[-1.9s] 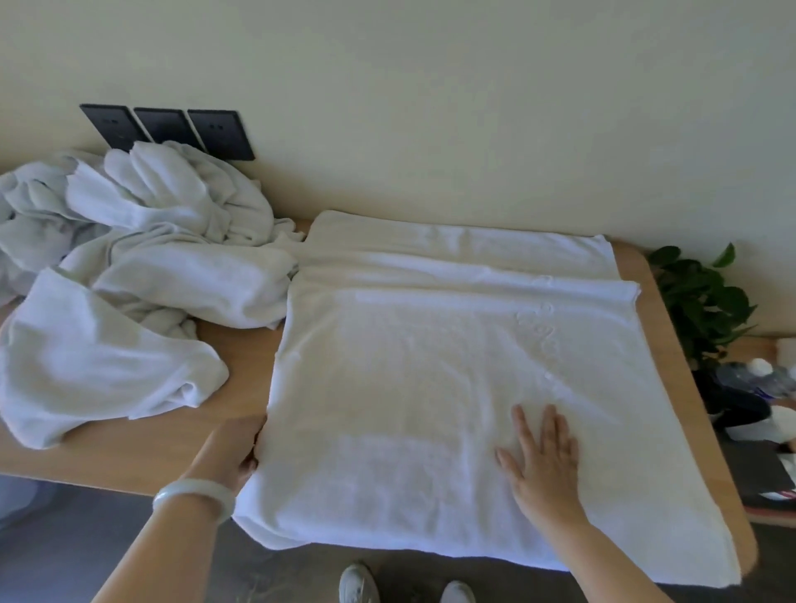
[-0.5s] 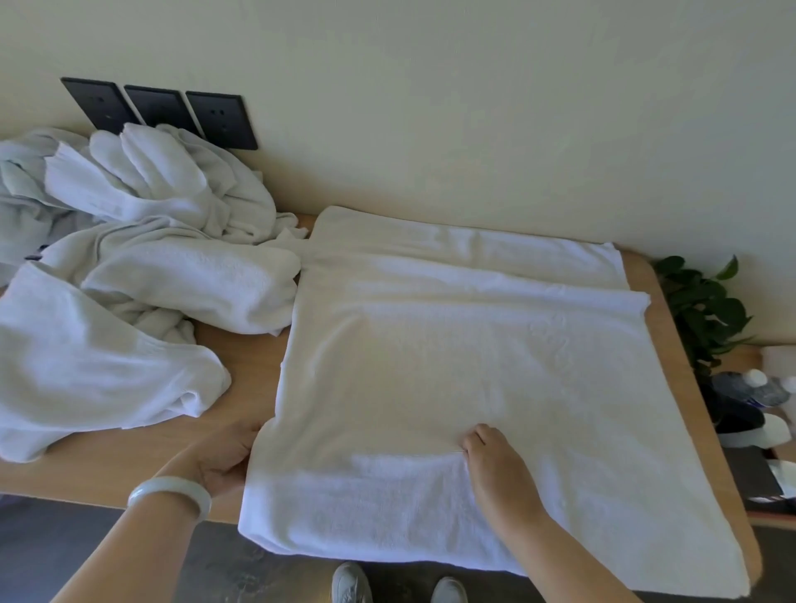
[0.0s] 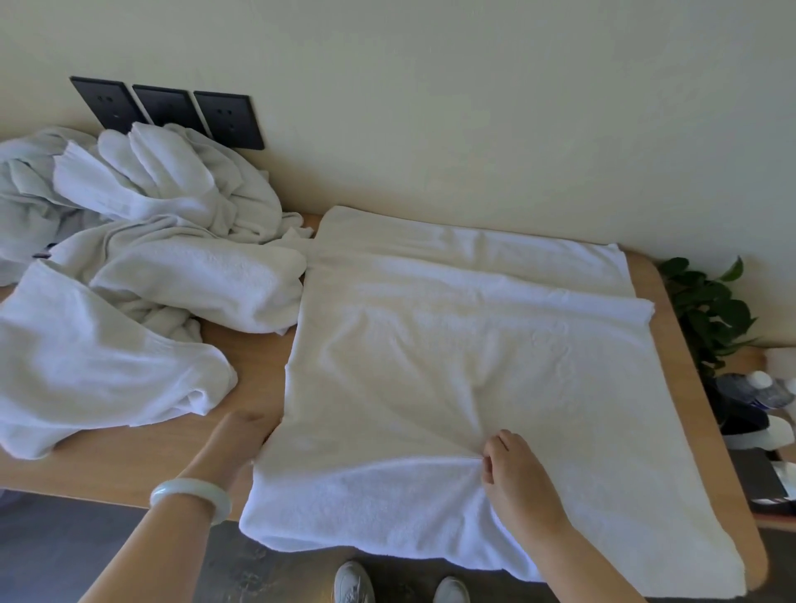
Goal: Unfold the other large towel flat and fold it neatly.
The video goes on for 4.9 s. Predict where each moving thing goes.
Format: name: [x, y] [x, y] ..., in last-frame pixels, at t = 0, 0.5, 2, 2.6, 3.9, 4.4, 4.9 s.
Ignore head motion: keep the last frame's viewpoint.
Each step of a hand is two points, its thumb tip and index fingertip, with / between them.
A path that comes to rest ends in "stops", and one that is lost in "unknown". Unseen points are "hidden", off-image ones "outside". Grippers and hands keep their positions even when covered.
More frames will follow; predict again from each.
large white embossed towel: [483, 392] [475, 392] [462, 386] [465, 391] [463, 384] [477, 395] [484, 401]
left hand: [275, 427]/[280, 441] [289, 390]/[280, 405] [525, 521]/[543, 433] [540, 536]/[552, 443] [475, 428]/[462, 387] [573, 590]/[576, 525] [578, 554]/[594, 543]
right hand: [490, 484]/[489, 478] [541, 444]/[540, 440] [671, 486]/[696, 493] [706, 470]/[711, 475] [645, 463]/[665, 445] [671, 496]/[698, 491] [681, 488]/[676, 499]

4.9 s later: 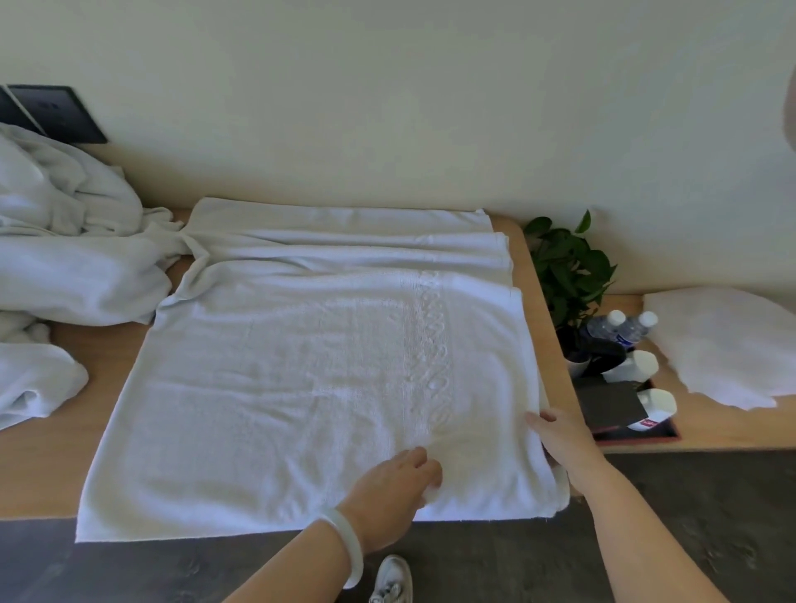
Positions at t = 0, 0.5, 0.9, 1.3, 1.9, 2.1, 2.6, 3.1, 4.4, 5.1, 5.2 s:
large white embossed towel: [342, 363] [342, 369] [342, 369] [347, 365] [360, 357] [350, 359] [349, 356] [340, 355] [335, 357] stops
left hand: [424, 487]/[439, 475] [436, 455]/[448, 456] [382, 432]/[391, 432] [394, 463]/[400, 421] [111, 426]/[109, 431] [114, 414]/[125, 422] [141, 410]/[140, 430] [122, 424]/[129, 439] [120, 421]/[103, 439] [101, 435]/[106, 411] [171, 417]/[172, 379]
right hand: [522, 414]/[519, 426] [560, 417]/[548, 401] [558, 424]/[553, 435] [504, 402]/[516, 383] [401, 416]/[421, 395] [407, 410]/[418, 376] [388, 412]/[407, 374] [352, 410]/[371, 364] [338, 421]/[374, 365] [345, 413]/[385, 378] [371, 399]/[404, 366]

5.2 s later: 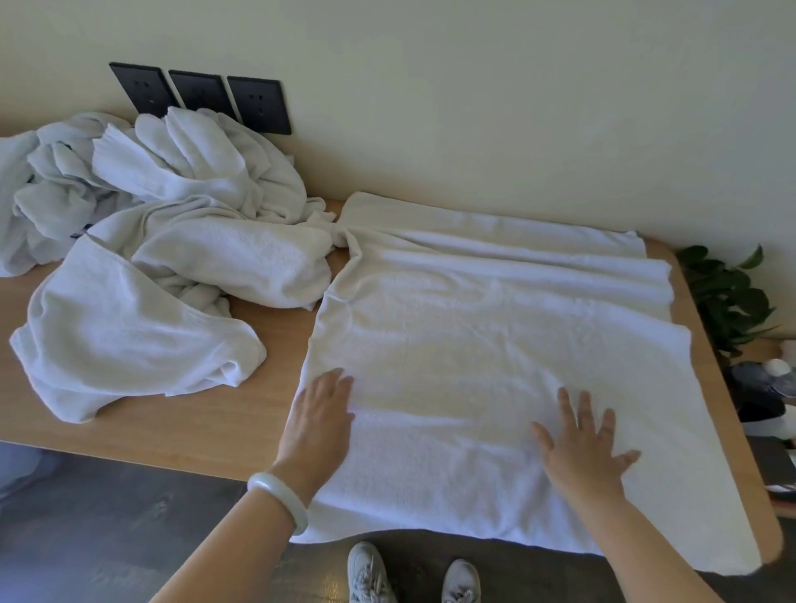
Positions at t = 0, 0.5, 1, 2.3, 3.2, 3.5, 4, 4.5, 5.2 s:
large white embossed towel: [504, 375] [502, 343] [504, 346] [526, 354] [521, 345] [532, 341] [516, 330] [504, 333] [494, 392]
left hand: [349, 408]/[349, 371] [398, 344]/[386, 304] [389, 372]/[376, 337] [380, 439]/[359, 395] [400, 404]/[386, 402] [366, 399]/[345, 373] [337, 311]/[343, 298] [414, 395]/[406, 330] [368, 388]/[367, 369]
right hand: [535, 421]/[566, 391] [536, 354]/[562, 326] [624, 401]/[652, 385] [621, 452]/[651, 419] [630, 440]/[618, 432] [732, 448]/[740, 444] [683, 352]/[684, 346] [537, 396]/[550, 347] [558, 419]/[562, 410]

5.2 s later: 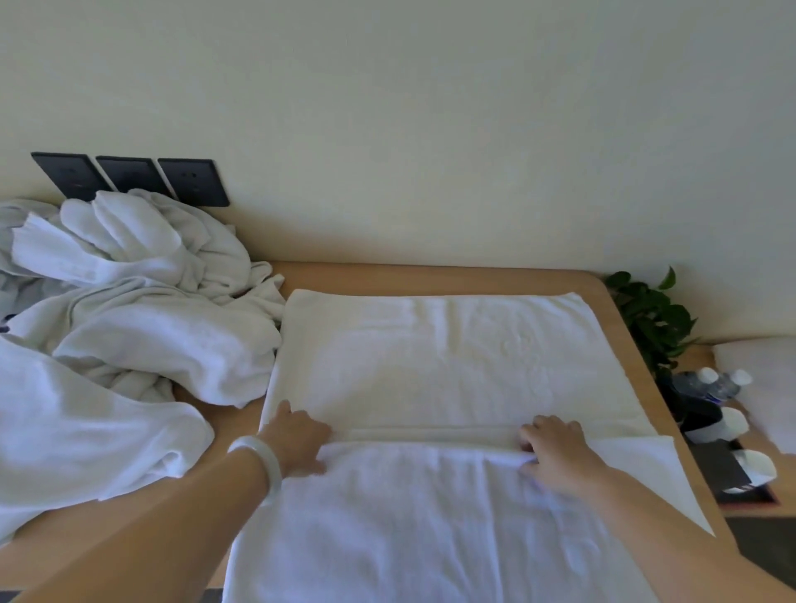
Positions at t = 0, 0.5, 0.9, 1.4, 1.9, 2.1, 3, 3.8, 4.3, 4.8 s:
large white embossed towel: [454, 441] [454, 419] [461, 399] [442, 365] [430, 343] [423, 325] [434, 336] [403, 356] [397, 342] [390, 361]
left hand: [325, 457]/[324, 435] [297, 420]/[298, 390] [293, 440]/[282, 430] [296, 318]/[294, 299] [301, 308]/[300, 318] [292, 305]/[290, 315] [346, 329]/[335, 310] [329, 400]/[321, 399] [319, 426]/[304, 440] [304, 434]/[292, 449]
right hand: [518, 460]/[521, 449] [518, 441]/[522, 417] [511, 437]/[529, 429] [523, 322]/[511, 305] [465, 319]/[471, 316] [481, 325]/[487, 313] [445, 320]/[445, 307] [353, 283]/[333, 268] [351, 282]/[359, 278] [348, 301]/[349, 295]

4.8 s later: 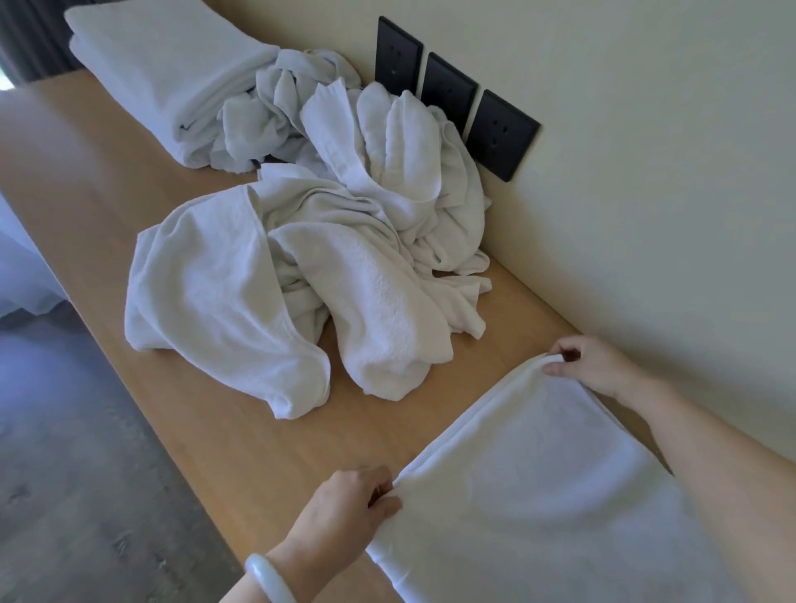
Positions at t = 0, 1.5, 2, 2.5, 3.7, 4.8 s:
large white embossed towel: [547, 510] [583, 560] [570, 552] [599, 567] [627, 559] [627, 570]
left hand: [399, 495]/[378, 507] [499, 529]/[505, 479] [555, 565]/[571, 522] [653, 582]/[686, 555] outside/[677, 567] [779, 550]/[785, 513]
right hand: [542, 373]/[549, 369] outside/[629, 573] outside outside outside outside

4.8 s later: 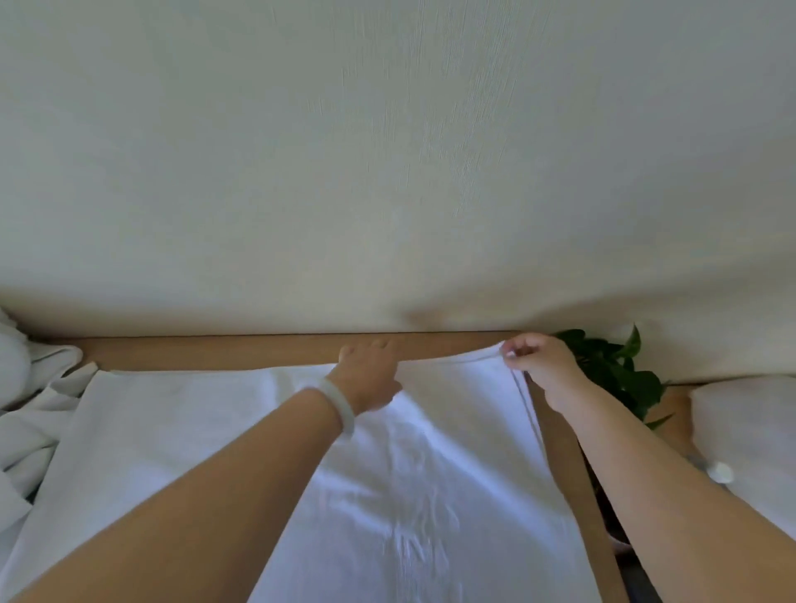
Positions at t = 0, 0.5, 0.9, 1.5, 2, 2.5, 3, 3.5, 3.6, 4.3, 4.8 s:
large white embossed towel: [323, 497] [327, 477] [319, 477] [300, 496] [304, 507] [283, 526] [303, 524] [311, 522] [315, 517] [315, 499] [324, 487]
left hand: [402, 377]/[399, 346] [385, 368]/[376, 356] [355, 377]/[372, 360] [401, 453]/[398, 411] [463, 562]/[471, 506] [350, 571]/[353, 512] [248, 497]/[240, 449] [221, 444]/[209, 404] [211, 440]/[193, 403] [299, 413]/[291, 373] [159, 409]/[161, 374]
right hand: [509, 367]/[503, 358] [504, 348]/[510, 349] [499, 355]/[503, 339] [505, 443]/[521, 407] outside/[608, 559] outside/[565, 548] [430, 466]/[439, 422] [449, 403]/[462, 372] [470, 394]/[490, 365] [373, 406]/[383, 371] [292, 449]/[310, 407]

